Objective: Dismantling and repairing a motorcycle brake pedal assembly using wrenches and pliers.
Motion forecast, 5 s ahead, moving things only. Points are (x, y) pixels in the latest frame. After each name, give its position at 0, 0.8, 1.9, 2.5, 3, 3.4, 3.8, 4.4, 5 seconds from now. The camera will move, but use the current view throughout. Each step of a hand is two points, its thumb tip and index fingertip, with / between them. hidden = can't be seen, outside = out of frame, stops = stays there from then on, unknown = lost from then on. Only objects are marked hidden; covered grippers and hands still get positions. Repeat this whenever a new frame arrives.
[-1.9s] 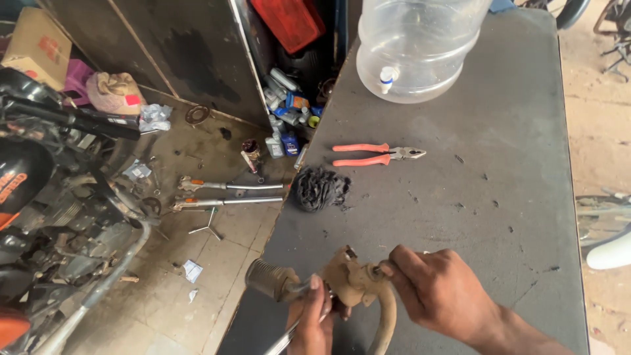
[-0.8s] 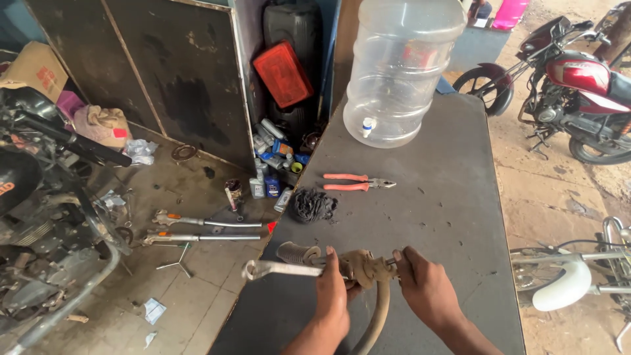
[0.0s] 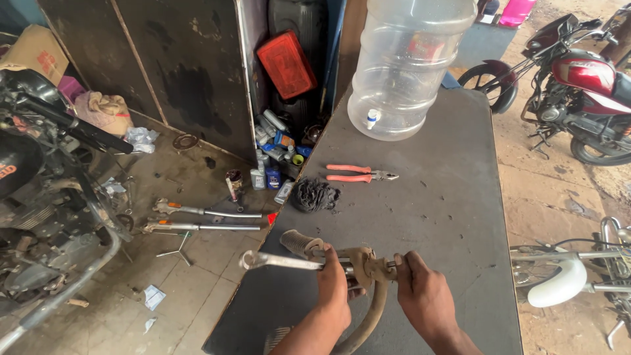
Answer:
rusty brake pedal and footrest assembly: (369, 269) (369, 285) (360, 282) (376, 289) (375, 288) (370, 284) (371, 290) stops
silver ring spanner: (293, 262) (306, 253) (320, 262) (315, 280) (338, 299) (344, 275) (334, 323) (334, 317) (319, 291)
L-shaped Allen key: (395, 265) (399, 280) (392, 282) (406, 303) (408, 301) (397, 280) (408, 297) (402, 305) (404, 304)
left hand: (327, 248)/(344, 259) (355, 262)/(319, 271) (305, 223)/(316, 244) (302, 210)/(311, 238) (365, 274)/(361, 281) (362, 273)/(359, 274) (364, 273)/(359, 282) (361, 273)/(359, 280) (349, 235)/(346, 257)
right hand: (399, 259)/(405, 275) (403, 267)/(406, 290) (401, 269)/(398, 294) (404, 271)/(403, 300) (398, 279)/(398, 289) (401, 282)/(399, 282) (476, 232)/(442, 246) (401, 266)/(395, 288) (403, 272)/(394, 297)

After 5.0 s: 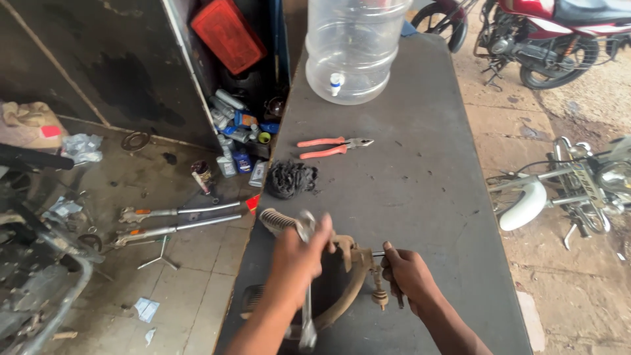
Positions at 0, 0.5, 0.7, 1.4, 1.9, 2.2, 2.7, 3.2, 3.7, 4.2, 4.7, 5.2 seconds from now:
rusty brake pedal and footrest assembly: (357, 266) (350, 268) (350, 269) (355, 276) (349, 275) (344, 276) (346, 275) (356, 266) (367, 246) (337, 248) (373, 240) (362, 238)
silver ring spanner: (307, 283) (308, 237) (305, 262) (337, 295) (334, 301) (328, 304) (325, 305) (325, 280) (351, 241) (380, 204) (403, 140) (341, 178)
L-shaped Allen key: (392, 273) (391, 274) (391, 276) (390, 280) (388, 278) (384, 278) (390, 278) (386, 256) hidden hidden hidden hidden
left hand: (327, 219)/(328, 242) (277, 209)/(306, 228) (285, 250)/(310, 267) (334, 308)/(330, 317) (337, 312)/(326, 324) (329, 319)/(318, 329) (318, 319)/(340, 335) (310, 256)/(328, 281) (342, 223)/(349, 253) (399, 181)/(390, 216) (417, 119)/(412, 160) (331, 111)/(347, 135)
right hand: (387, 242)/(382, 269) (382, 244)/(380, 269) (382, 246)/(380, 271) (380, 252)/(382, 279) (375, 249)/(380, 278) (374, 249)/(378, 276) (376, 245)/(380, 270) (386, 238)/(386, 255) (389, 235)/(392, 257) (388, 249)/(392, 257) (389, 226)/(385, 245) (392, 232)/(397, 244)

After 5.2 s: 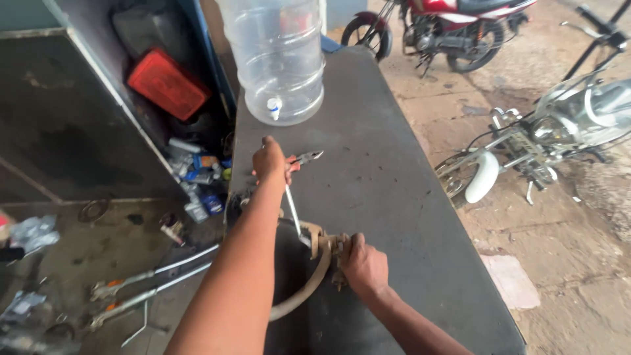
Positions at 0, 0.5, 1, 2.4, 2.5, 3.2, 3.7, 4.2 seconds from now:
rusty brake pedal and footrest assembly: (321, 252) (302, 257) (307, 284) (319, 301) (318, 300) (327, 297) stops
silver ring spanner: (290, 199) (249, 207) (254, 236) (259, 260) (264, 261) (283, 255) (261, 290) (255, 307)
L-shaped Allen key: hidden (345, 240) (339, 258) (369, 292) stops
left hand: (264, 138)/(287, 156) (214, 157)/(225, 171) (211, 187)/(229, 205) (220, 228)/(247, 246) (222, 226)/(250, 243) (247, 201)/(269, 221) (220, 263)/(243, 287) (221, 294)/(234, 316)
right hand: (347, 238)/(356, 249) (322, 246)/(329, 243) (332, 296)/(333, 280) (356, 297)/(361, 292) (355, 296)/(362, 292) (353, 292)/(357, 288) (354, 293)/(359, 290) (358, 295)/(362, 289)

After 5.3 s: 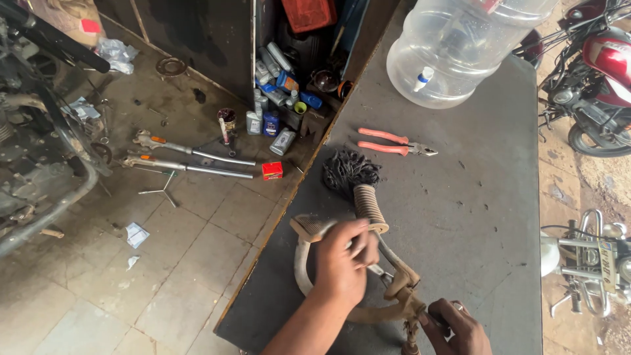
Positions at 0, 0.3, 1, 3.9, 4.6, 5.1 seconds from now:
rusty brake pedal and footrest assembly: (399, 301) (405, 300) (422, 313) (427, 319) (426, 318) (421, 326)
silver ring spanner: (360, 257) (379, 245) (364, 278) (379, 262) (376, 260) (378, 272)
L-shaped Allen key: (440, 323) (445, 325) (460, 328) (437, 332) (459, 328) (480, 325)
left hand: (350, 221)/(346, 249) (384, 211)/(373, 232) (330, 243)/(329, 273) (360, 214)/(352, 244) (358, 214)/(352, 242) (360, 222)/(354, 249)
right hand: (420, 314)/(430, 313) (426, 314)/(436, 317) (471, 305)/(459, 315) (468, 352)/outside unknown

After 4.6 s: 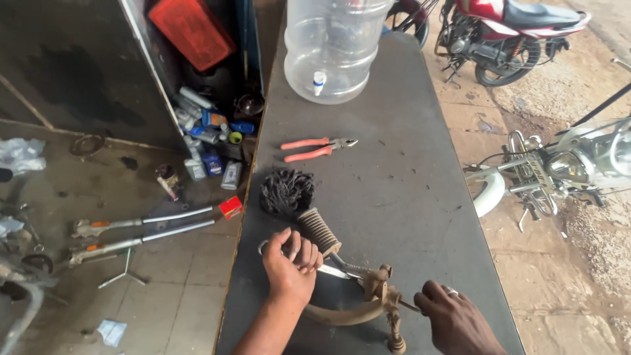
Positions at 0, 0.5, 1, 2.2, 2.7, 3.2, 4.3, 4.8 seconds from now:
rusty brake pedal and footrest assembly: (373, 299) (378, 308) (378, 293) (379, 302) (381, 311) (375, 312) (383, 306) (383, 294)
silver ring spanner: (315, 264) (321, 274) (315, 275) (310, 275) (315, 281) (313, 282) (317, 281) (312, 279)
L-shaped Allen key: (423, 296) (434, 286) (411, 322) (419, 331) (420, 322) (424, 329) (421, 340) (426, 328)
left hand: (286, 229)/(290, 256) (290, 235)/(293, 262) (281, 238)/(287, 264) (276, 247)/(281, 274) (286, 245)/(290, 274) (283, 248)/(287, 277) (280, 248)/(286, 276) (274, 245)/(281, 275)

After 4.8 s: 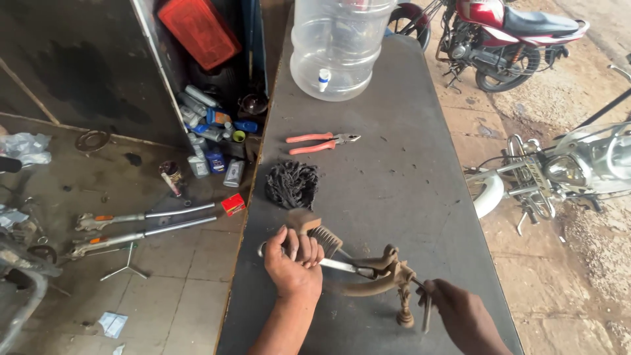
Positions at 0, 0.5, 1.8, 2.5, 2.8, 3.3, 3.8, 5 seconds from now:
rusty brake pedal and footrest assembly: (385, 276) (378, 281) (370, 279) (365, 245) (389, 227) (378, 199) (382, 237) (392, 243)
silver ring spanner: (317, 260) (315, 259) (267, 298) (311, 275) (341, 255) (296, 236) (272, 218) (391, 183)
L-shaped Allen key: (428, 304) (415, 301) (425, 296) (421, 255) (423, 238) (423, 214) stops
left hand: (281, 228)/(288, 256) (283, 231)/(290, 257) (269, 295)/(269, 305) (344, 220)/(336, 230) (384, 208)/(370, 220) (345, 201)/(334, 202) (342, 225)/(325, 201) (390, 121)/(392, 165)
right hand: (427, 287)/(423, 294) (421, 287)/(407, 290) (429, 281)/(423, 285) (421, 244)/(416, 249) (426, 228)/(427, 244) (374, 215)/(371, 211) (391, 272)/(393, 252) (354, 319)/(350, 292)

